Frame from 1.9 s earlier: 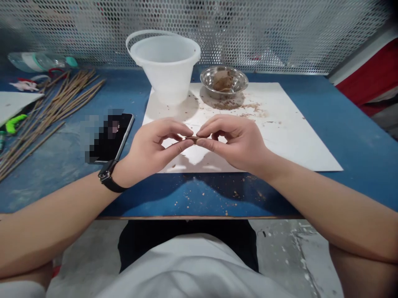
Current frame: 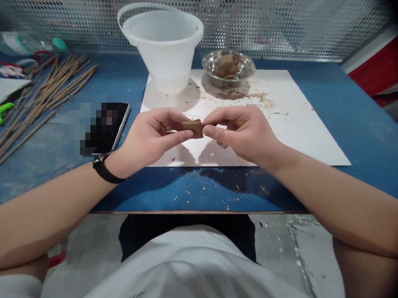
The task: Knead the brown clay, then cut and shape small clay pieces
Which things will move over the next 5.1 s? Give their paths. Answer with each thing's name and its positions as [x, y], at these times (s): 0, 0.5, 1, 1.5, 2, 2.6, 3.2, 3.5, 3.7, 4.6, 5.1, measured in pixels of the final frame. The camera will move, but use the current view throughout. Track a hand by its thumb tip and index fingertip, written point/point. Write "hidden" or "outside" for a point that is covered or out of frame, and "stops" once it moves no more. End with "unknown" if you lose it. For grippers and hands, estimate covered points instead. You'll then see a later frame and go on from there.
small flat brown clay piece: [193, 128] [194, 129] [188, 138] [186, 139] [185, 143] [192, 139] [191, 144] [191, 143] [190, 141] [193, 135] [194, 134]
left hand: [201, 135]/[190, 126] [194, 131]/[192, 118] [196, 130]/[194, 133] [197, 134]/[194, 134] [198, 137]/[195, 136] [200, 135]/[192, 134] [198, 141]/[193, 128] [200, 143]/[193, 128] [202, 146]/[193, 128] [201, 141]/[193, 134] [201, 146]/[196, 130]
right hand: [195, 132]/[202, 133] [193, 131]/[201, 134] [199, 137]/[193, 137] [200, 141]/[192, 141] [200, 144]/[192, 148] [190, 140]/[195, 133] [196, 142]/[192, 139] [197, 146]/[193, 141] [197, 146]/[192, 143] [203, 136]/[199, 138] [202, 137]/[200, 139]

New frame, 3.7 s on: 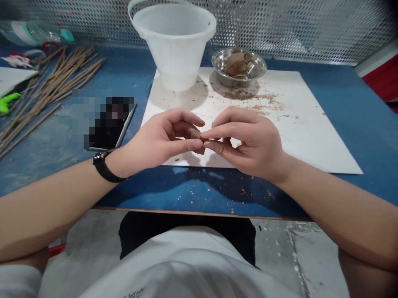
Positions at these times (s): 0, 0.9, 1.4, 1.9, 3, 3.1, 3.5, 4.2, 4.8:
small flat brown clay piece: [198, 141] [202, 135] [203, 134] [200, 137] [195, 132] [193, 132] [190, 131] [197, 144] [196, 149]
left hand: [211, 146]/[202, 127] [210, 140]/[201, 133] [209, 146]/[204, 129] [208, 134]/[201, 141] [203, 124]/[198, 124] [200, 123]/[197, 118] [201, 124]/[198, 127] [208, 140]/[204, 144] [205, 145]/[207, 147]
right hand: [206, 146]/[201, 143] [212, 136]/[208, 138] [211, 137]/[209, 139] [209, 136]/[206, 134] [210, 150]/[196, 131] [208, 150]/[195, 129] [207, 149]/[194, 132] [208, 144]/[204, 144] [209, 151]/[202, 151]

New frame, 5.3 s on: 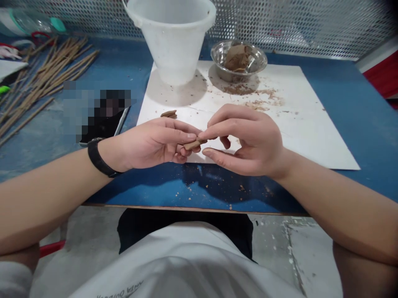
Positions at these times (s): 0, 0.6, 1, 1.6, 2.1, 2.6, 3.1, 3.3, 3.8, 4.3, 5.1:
small flat brown clay piece: [193, 144] [198, 139] [196, 134] stops
left hand: [202, 144]/[203, 145] [202, 135]/[203, 133] [202, 134]/[195, 125] [204, 138]/[196, 134] [205, 139]/[199, 132] [204, 137]/[201, 136] [205, 141]/[202, 136] [205, 138]/[202, 136] [206, 139]/[203, 137] [206, 144]/[204, 138] [203, 145]/[196, 132]
right hand: [207, 148]/[199, 146] [203, 149]/[196, 132] [201, 147]/[197, 133] [204, 141]/[200, 133] [206, 136]/[201, 131] [206, 138]/[205, 137] [210, 133]/[208, 136] [211, 134]/[211, 136] [211, 135]/[213, 139] [210, 135]/[210, 138] [208, 133]/[212, 138]

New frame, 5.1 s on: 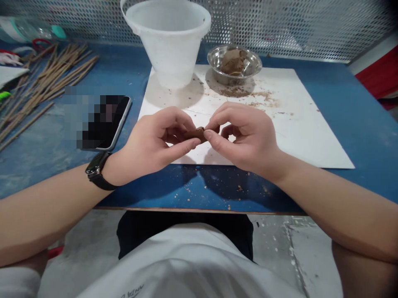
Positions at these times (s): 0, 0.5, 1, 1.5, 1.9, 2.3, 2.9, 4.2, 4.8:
left hand: [201, 147]/[194, 135] [200, 148]/[200, 134] [202, 145]/[199, 134] [202, 145]/[197, 131] [202, 144]/[196, 128] [202, 143]/[199, 135] [200, 143]/[200, 140] [199, 143]/[198, 140] [200, 146]/[201, 142]
right hand: [205, 135]/[210, 140] [207, 132]/[208, 139] [208, 132]/[208, 140] [206, 134]/[207, 141] [204, 135]/[202, 138] [203, 137]/[202, 138] [204, 142]/[201, 143] [204, 142]/[204, 144] [204, 141]/[201, 143]

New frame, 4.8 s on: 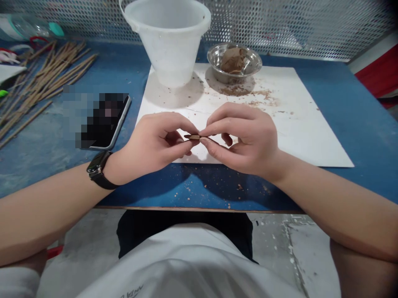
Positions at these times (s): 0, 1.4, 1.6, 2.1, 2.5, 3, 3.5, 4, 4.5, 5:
small flat brown clay piece: [193, 137] [195, 135] [194, 133] [193, 128] [194, 131] [194, 133] [194, 137] [193, 133] [193, 132] [194, 139]
left hand: [200, 145]/[201, 141] [201, 141]/[201, 133] [201, 139]/[200, 131] [200, 131]/[187, 118] [200, 131]/[191, 115] [203, 138]/[196, 119] [203, 143]/[198, 123] [204, 135]/[195, 120] [202, 131]/[188, 122] [201, 138]/[194, 130]
right hand: [204, 139]/[201, 142] [203, 140]/[203, 138] [204, 138]/[203, 135] [199, 135]/[200, 120] [199, 142]/[203, 132] [197, 148]/[202, 133] [201, 145]/[203, 136] [199, 145]/[197, 134] [198, 144]/[197, 135] [205, 143]/[200, 144]

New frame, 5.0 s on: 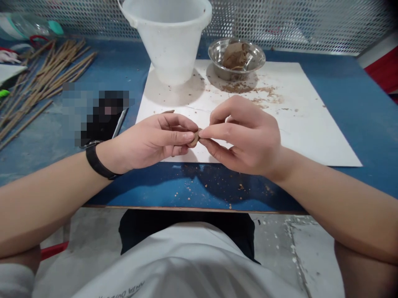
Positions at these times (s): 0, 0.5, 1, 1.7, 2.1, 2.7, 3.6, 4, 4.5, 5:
small flat brown clay piece: [194, 138] [192, 129] [190, 121] [192, 134] [190, 128] [190, 126] [189, 120] [185, 120] [189, 127] [196, 131]
left hand: [201, 137]/[194, 129] [196, 130]/[189, 125] [196, 119]/[187, 119] [196, 125]/[189, 121] [196, 129]/[190, 118] [196, 132]/[186, 125] [194, 127]/[184, 116] [193, 124]/[184, 108] [200, 131]/[190, 119] [204, 137]/[196, 126]
right hand: [205, 142]/[200, 143] [206, 152]/[189, 142] [200, 155]/[181, 132] [198, 136]/[191, 130] [204, 136]/[189, 122] [208, 140]/[191, 122] [207, 143]/[197, 134] [204, 147]/[186, 124] [201, 135]/[199, 135] [207, 133]/[204, 137]

